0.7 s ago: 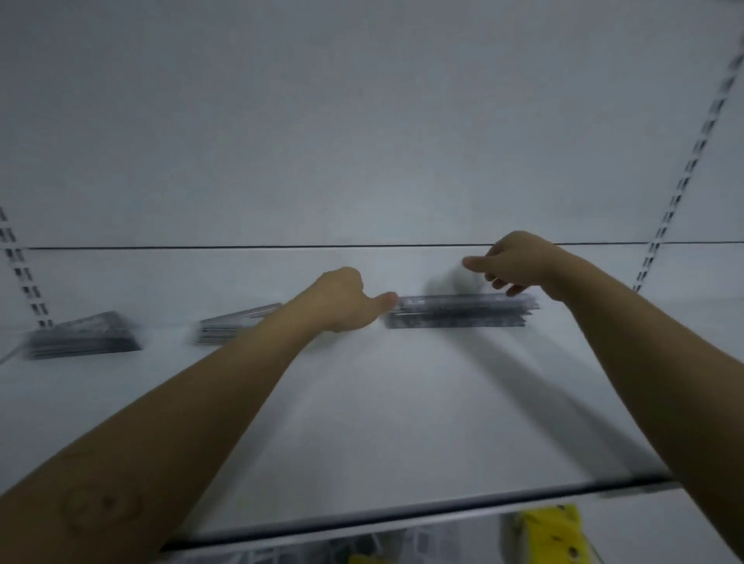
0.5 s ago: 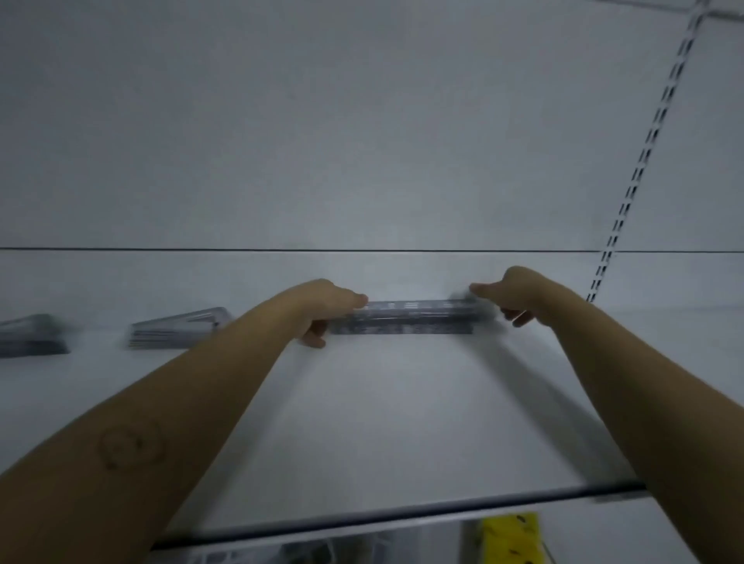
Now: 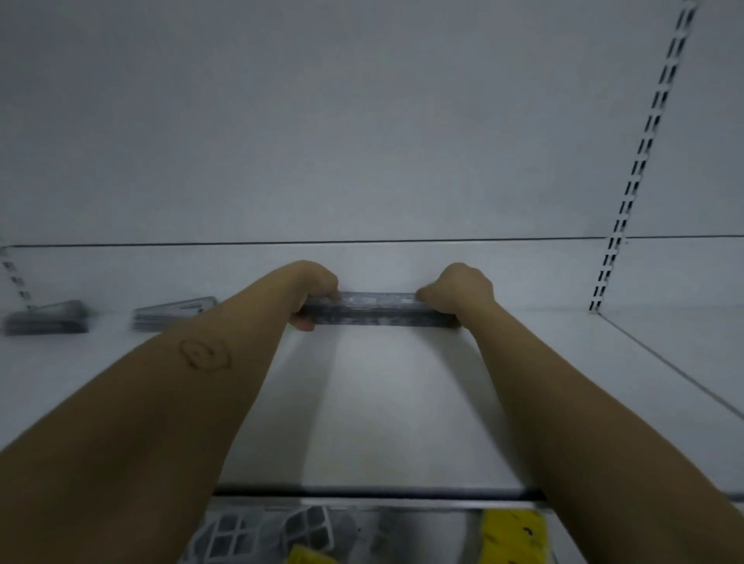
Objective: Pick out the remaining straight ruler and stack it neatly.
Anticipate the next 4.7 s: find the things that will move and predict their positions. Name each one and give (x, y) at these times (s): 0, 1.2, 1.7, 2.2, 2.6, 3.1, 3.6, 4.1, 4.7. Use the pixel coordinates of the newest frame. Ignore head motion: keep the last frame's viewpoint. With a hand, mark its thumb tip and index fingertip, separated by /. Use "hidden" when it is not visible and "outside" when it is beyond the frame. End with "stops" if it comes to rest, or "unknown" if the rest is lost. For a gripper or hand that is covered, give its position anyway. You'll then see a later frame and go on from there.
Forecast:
stack of clear straight rulers: (379, 309) (364, 322) (362, 318) (367, 317) (366, 315) (359, 314) (350, 307) stops
left hand: (339, 300)/(316, 303) (330, 326)/(330, 310) (320, 330)/(313, 311) (310, 331)/(304, 310) (298, 316)/(301, 304) (305, 322)/(300, 306) (300, 305)/(281, 323) (293, 282)/(278, 310) (294, 295)/(285, 310)
right hand: (425, 293)/(443, 299) (402, 328)/(395, 302) (399, 334)/(409, 314) (428, 330)/(423, 308) (423, 324)/(419, 313) (421, 326)/(422, 310) (410, 303)/(423, 319) (409, 273)/(419, 304) (400, 285)/(414, 308)

